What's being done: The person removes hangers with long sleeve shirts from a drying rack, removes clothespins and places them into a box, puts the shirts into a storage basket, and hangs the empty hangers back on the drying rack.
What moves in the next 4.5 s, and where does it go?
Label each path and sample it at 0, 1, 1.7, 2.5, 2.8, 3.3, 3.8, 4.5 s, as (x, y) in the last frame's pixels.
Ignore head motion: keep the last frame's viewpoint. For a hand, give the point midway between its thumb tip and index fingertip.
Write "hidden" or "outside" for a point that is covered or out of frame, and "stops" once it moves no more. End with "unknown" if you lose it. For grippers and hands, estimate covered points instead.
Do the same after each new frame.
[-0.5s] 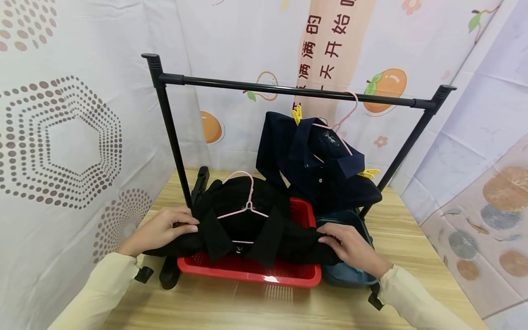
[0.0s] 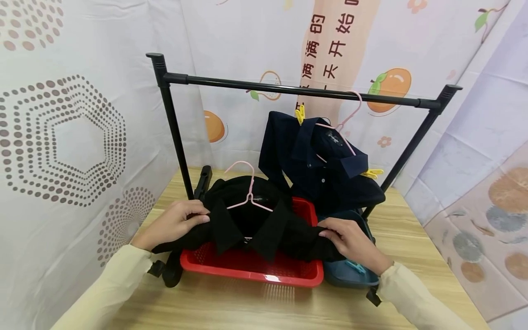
black long-sleeve shirt: (249, 225) (251, 224) (253, 221) (254, 215) (255, 213) stops
pink hanger: (249, 210) (247, 209) (244, 206) (232, 198) stops
left hand: (206, 222) (229, 213) (225, 209) (215, 202) (216, 201) (216, 199) (216, 202) (212, 199)
right hand: (318, 235) (308, 235) (317, 229) (315, 217) (319, 221) (318, 230) (307, 214) (312, 212)

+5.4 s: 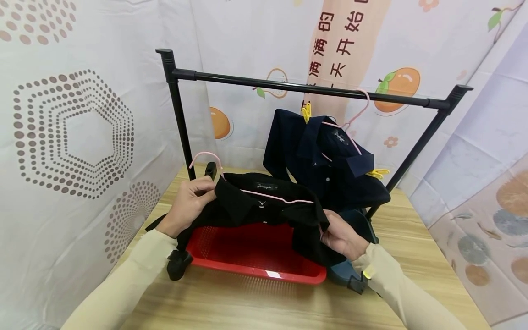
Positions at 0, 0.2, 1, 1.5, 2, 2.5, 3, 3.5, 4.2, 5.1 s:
black long-sleeve shirt: (257, 207) (258, 208) (257, 208) (255, 208) (254, 208) (256, 209) (255, 210) (251, 211) (252, 216) (249, 220)
left hand: (218, 192) (218, 193) (217, 195) (213, 192) (213, 194) (216, 195) (215, 195) (216, 190) (221, 194) (225, 202)

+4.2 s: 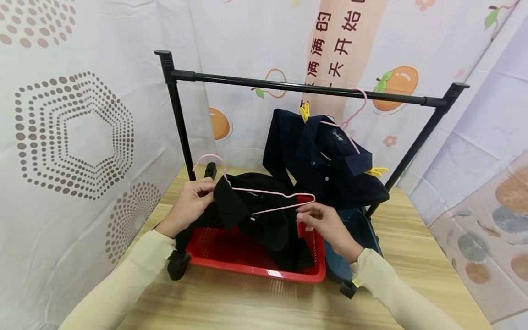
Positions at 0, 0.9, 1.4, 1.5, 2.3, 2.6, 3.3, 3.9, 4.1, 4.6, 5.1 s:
pink hanger: (241, 191) (245, 200) (254, 198) (255, 198) (276, 194) (285, 193) (302, 195) (306, 194) (309, 189) (306, 179) (304, 156)
left hand: (220, 194) (224, 201) (223, 202) (223, 203) (225, 211) (222, 211) (207, 222) (200, 225) (194, 228) (192, 233) (192, 234)
right hand: (298, 215) (298, 213) (318, 207) (320, 208) (346, 206) (354, 208) (369, 211) (373, 211) (375, 211) (370, 209) (363, 195)

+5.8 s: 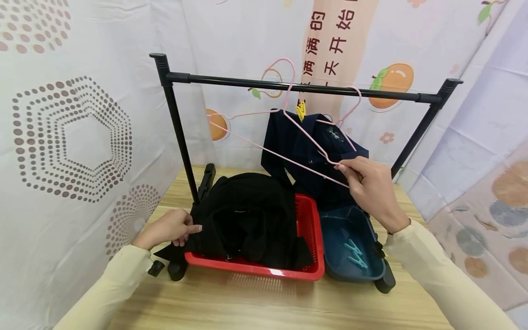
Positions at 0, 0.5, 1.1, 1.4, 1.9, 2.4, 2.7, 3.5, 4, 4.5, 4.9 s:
black long-sleeve shirt: (246, 223) (246, 222) (246, 222) (246, 223) (246, 223) (245, 222) (247, 220) (260, 223) (261, 222) (261, 212) (256, 225)
pink hanger: (279, 126) (264, 134) (255, 139) stops
left hand: (191, 235) (192, 235) (192, 235) (192, 234) (186, 220) (186, 222) (191, 202) (214, 203) (226, 203) (217, 181) (199, 232)
right hand: (339, 168) (318, 171) (297, 187) (295, 196) (296, 212) (290, 214) (291, 215) (290, 205) (287, 205) (295, 184) (311, 236)

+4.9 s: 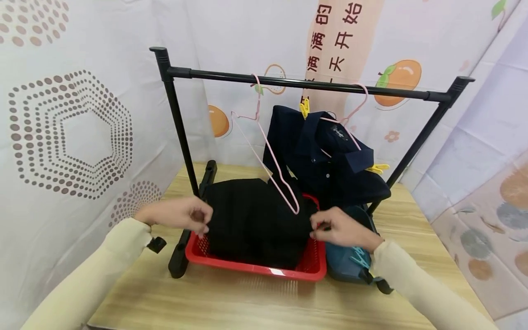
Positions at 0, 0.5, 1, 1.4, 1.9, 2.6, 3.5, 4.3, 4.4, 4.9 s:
black long-sleeve shirt: (257, 224) (257, 225) (258, 223) (257, 223) (255, 219) (263, 236) stops
left hand: (200, 230) (213, 214) (212, 198) (206, 189) (211, 183) (201, 249) (212, 250) (208, 238) (203, 236) (190, 237)
right hand: (313, 236) (303, 227) (292, 202) (295, 196) (294, 185) (313, 250) (299, 255) (307, 242) (311, 235) (342, 207)

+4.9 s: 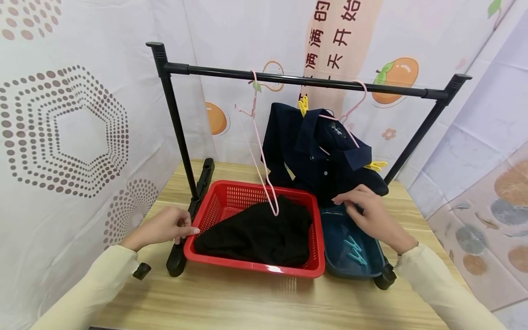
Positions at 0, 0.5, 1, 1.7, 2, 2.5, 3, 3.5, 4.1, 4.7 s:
navy long-sleeve shirt: (318, 159) (318, 159) (318, 159) (318, 159) (318, 159) (318, 160) (307, 164) (295, 164) (306, 162) (317, 153)
pink hanger: (341, 121) (341, 121) (341, 121) (341, 121) (341, 121) (338, 122) (315, 125) (292, 120) (307, 115) (330, 93)
left hand: (188, 235) (185, 245) stops
right hand: (340, 204) (363, 189) (388, 176) (393, 179) (384, 183) (381, 185) (369, 182) (349, 178) (370, 171) (391, 162)

